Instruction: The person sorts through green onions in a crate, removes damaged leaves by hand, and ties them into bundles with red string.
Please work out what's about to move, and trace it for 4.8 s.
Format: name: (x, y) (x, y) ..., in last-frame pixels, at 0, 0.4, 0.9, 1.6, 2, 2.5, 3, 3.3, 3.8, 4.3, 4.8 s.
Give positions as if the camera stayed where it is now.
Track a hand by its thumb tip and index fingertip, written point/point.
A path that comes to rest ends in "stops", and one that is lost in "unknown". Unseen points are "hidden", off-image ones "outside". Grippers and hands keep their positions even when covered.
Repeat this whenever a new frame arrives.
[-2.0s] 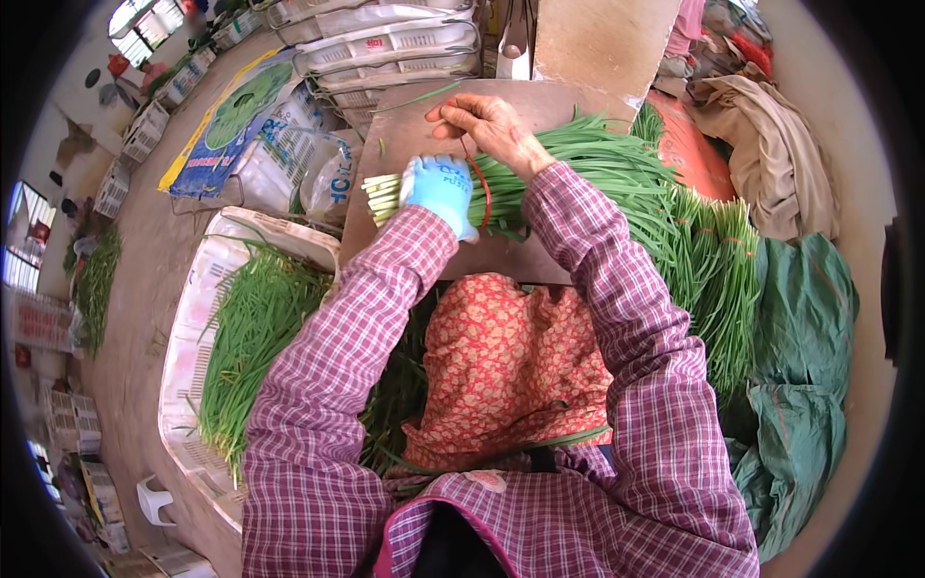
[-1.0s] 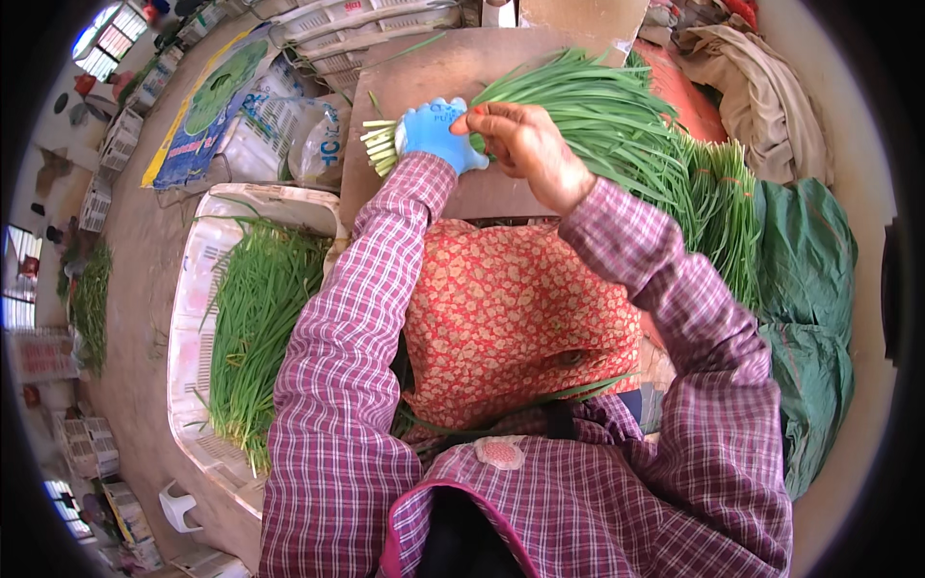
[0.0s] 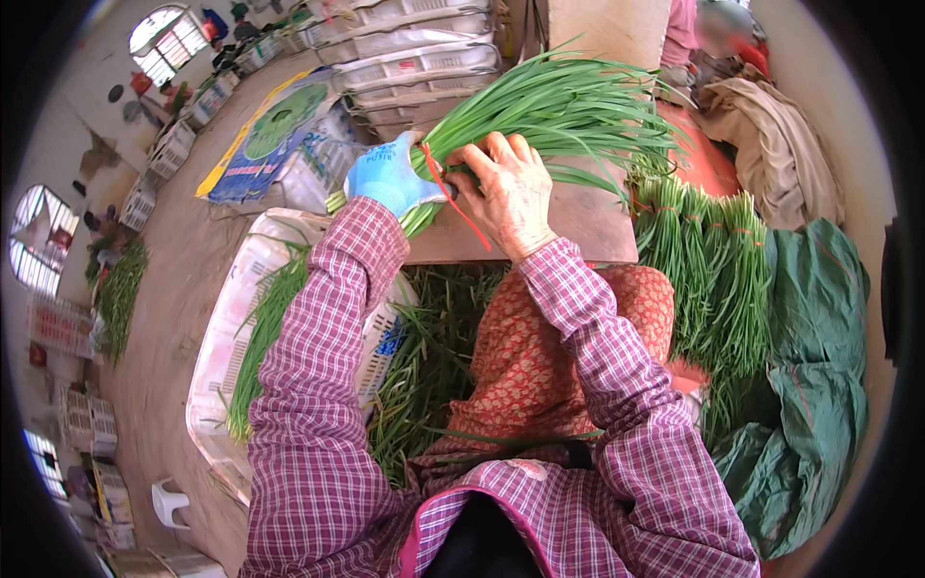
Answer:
tied bundle of green onions: (499, 127) (447, 132) (415, 108) (306, 234) (300, 239) (242, 249) (294, 242) (331, 215) (678, 209) (711, 285) (701, 263)
red string: (437, 173) (377, 179) (361, 184) (335, 257) (329, 261) (277, 268) (345, 299) (357, 310) (488, 274) (618, 239) (705, 216)
left hand: (444, 194)/(414, 139) (408, 212)/(366, 156) (399, 207)/(365, 164) (272, 267)/(341, 237) (267, 268)/(331, 246) (220, 281)/(271, 253) (291, 287)/(333, 259) (330, 288)/(318, 262) (551, 240)/(592, 147) (695, 290)/(731, 312) (589, 224)/(622, 177)
right hand: (460, 175)/(463, 160) (553, 78)/(558, 77) (391, 200)/(410, 152) (393, 267)/(394, 257) (391, 293)/(395, 293) (425, 343)/(423, 321) (418, 221)/(428, 218) (448, 311)/(440, 270) (546, 424)/(581, 356) (692, 346)/(749, 304) (701, 260)/(718, 236)

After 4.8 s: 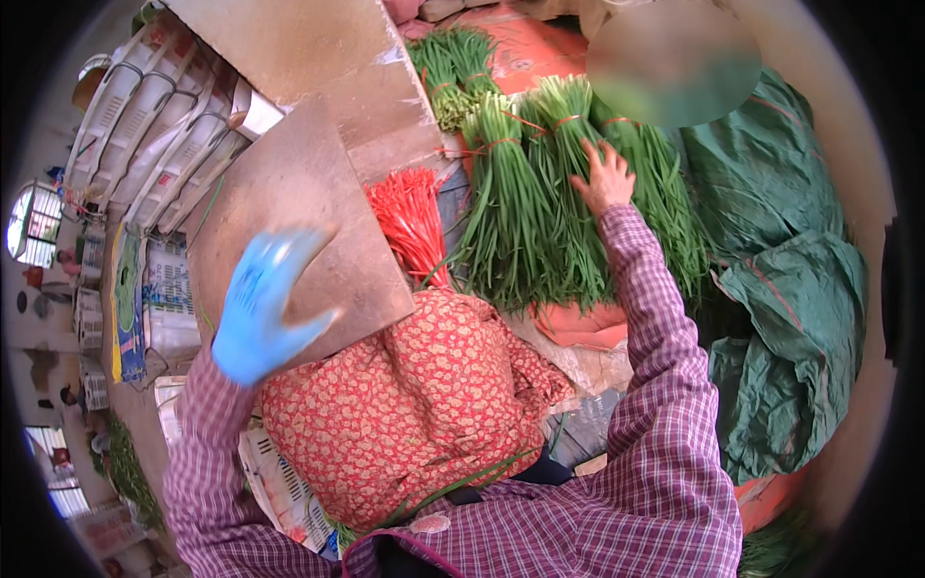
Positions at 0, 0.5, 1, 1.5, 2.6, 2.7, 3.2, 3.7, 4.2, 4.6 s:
red string: hidden hidden (419, 208) (402, 125) (258, 292) stops
loose bunch of green onions with yellowed leaves: hidden hidden hidden hidden (257, 529) (257, 529) (259, 505) (252, 534) (286, 517) (286, 515)
left hand: (325, 310)/(325, 230) (300, 430)/(250, 394) (293, 447)/(252, 412) (293, 455)/(252, 430) (295, 569)/outside (294, 570)/outside (294, 575)/outside outside stops
right hand: (576, 181)/(586, 141) (475, 201)/(477, 200) (410, 221)/(419, 217) (414, 135)/(412, 135) (266, 530)/(230, 509) (274, 536)/(236, 514) (277, 537)/(266, 525) (267, 564)/(255, 557) (320, 558)/(301, 550) (321, 558)/(308, 557)

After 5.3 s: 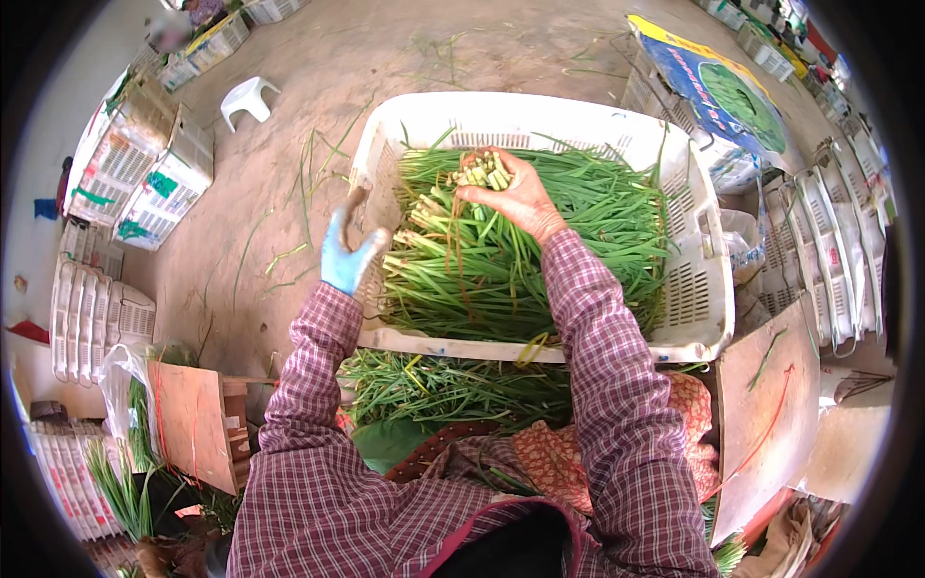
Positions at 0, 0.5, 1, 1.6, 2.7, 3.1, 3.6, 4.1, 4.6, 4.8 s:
loose bunch of green onions with yellowed leaves: (506, 217) (552, 213) (586, 218) (818, 262) (680, 427) (599, 353) (623, 349) (624, 306) (616, 333) (607, 330)
left hand: (394, 233)/(362, 187) (429, 237)/(422, 230) (597, 247)/(558, 152) (498, 310)/(519, 253) (616, 402)/(645, 358) (584, 361)/(595, 354) (610, 397)/(636, 374) (574, 362)/(600, 325) (549, 381)/(582, 358) (529, 375)/(567, 362)
right hand: (461, 195)/(465, 167) (522, 164)/(534, 144) (562, 167)/(579, 130) unknown

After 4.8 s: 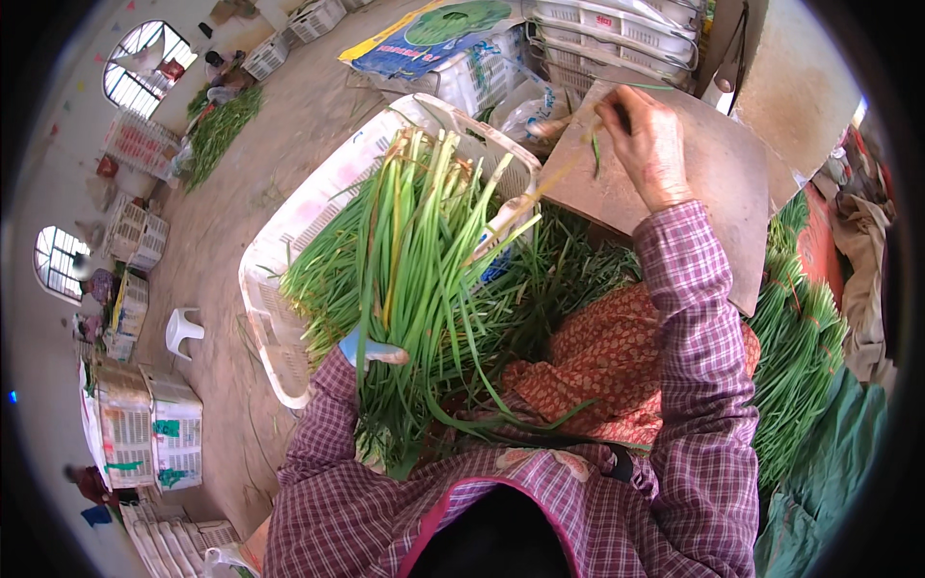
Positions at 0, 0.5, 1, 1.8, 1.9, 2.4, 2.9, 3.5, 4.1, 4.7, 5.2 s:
loose bunch of green onions with yellowed leaves: (416, 275) (423, 279) (427, 285) (416, 288) (419, 288) (368, 290) (386, 283) (391, 282) (396, 281) (403, 273) (370, 291)
left hand: (403, 349)/(423, 319) (394, 367)/(417, 320) (393, 375)/(419, 331) (398, 371)/(423, 333) (395, 373)/(421, 339) (361, 373)/(389, 329) (369, 380)/(401, 350) (373, 379)/(410, 349) (374, 375)/(414, 343) (374, 364)/(412, 332) (359, 377)/(393, 378)
right hand: (597, 113)/(603, 110) (496, 184)/(485, 177) (573, 147)/(570, 147) (486, 235)/(488, 223) (501, 219)/(502, 216) (577, 188)/(584, 165) (502, 186)/(488, 185) (502, 234)/(478, 211) (487, 243)/(476, 219) (500, 167)/(499, 158) (600, 194)/(603, 170)

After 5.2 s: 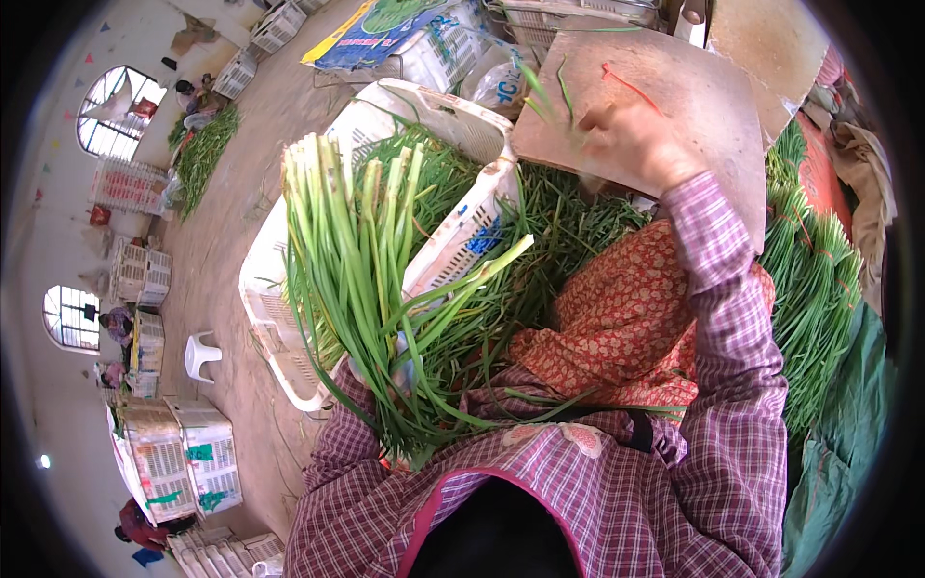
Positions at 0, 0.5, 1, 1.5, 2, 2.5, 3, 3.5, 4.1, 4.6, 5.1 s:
loose bunch of green onions with yellowed leaves: (358, 282) (370, 269) (375, 274) (400, 261) (417, 261) (407, 277) (421, 269) (425, 264) (427, 247) (409, 243) (405, 214)
left hand: (360, 370)/(393, 366) (365, 353)/(397, 347) (369, 365)/(398, 345) (402, 359)/(422, 318) (394, 361)/(418, 319) (401, 358)/(412, 315) (411, 351)/(427, 303) (426, 347)/(426, 287) (427, 335)/(426, 293) (414, 327)/(405, 290) (400, 295)/(371, 242)
right hand: (582, 143)/(582, 118) (465, 201)/(445, 195) (587, 164)/(589, 144) (442, 218)/(460, 186) (497, 166)/(496, 160) (503, 132)/(515, 112) (536, 106)/(545, 100) (470, 175)/(470, 168) (477, 199)/(479, 185) (593, 102)/(595, 96) (478, 132)/(493, 131)

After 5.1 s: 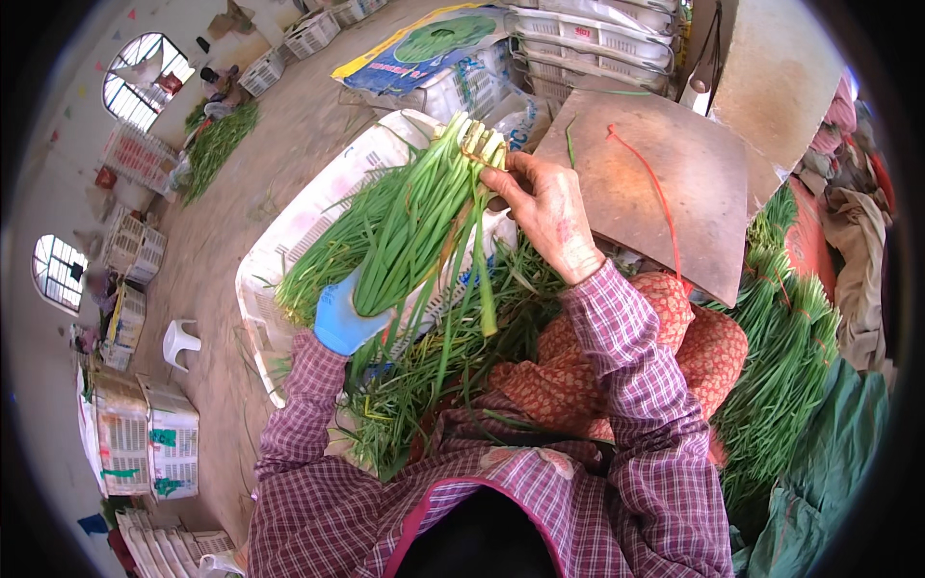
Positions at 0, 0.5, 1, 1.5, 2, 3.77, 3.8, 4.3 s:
loose bunch of green onions with yellowed leaves: (412, 238) (397, 229) (399, 219) (385, 235) (398, 246) (382, 237) (384, 237) (400, 221)
left hand: (394, 313)/(374, 261) (361, 290)/(339, 240) (365, 287)/(348, 236) (346, 290)/(338, 239) (353, 298)/(363, 240) (352, 299)/(330, 254) (352, 298)/(330, 253) (372, 286)/(352, 233)
right hand: (488, 176)/(500, 177) (564, 150)/(567, 151) (465, 212)/(465, 215) (584, 202)/(588, 201) (455, 231)/(450, 216) (616, 209)/(618, 204) (601, 210)/(602, 201) (440, 235)/(446, 235)

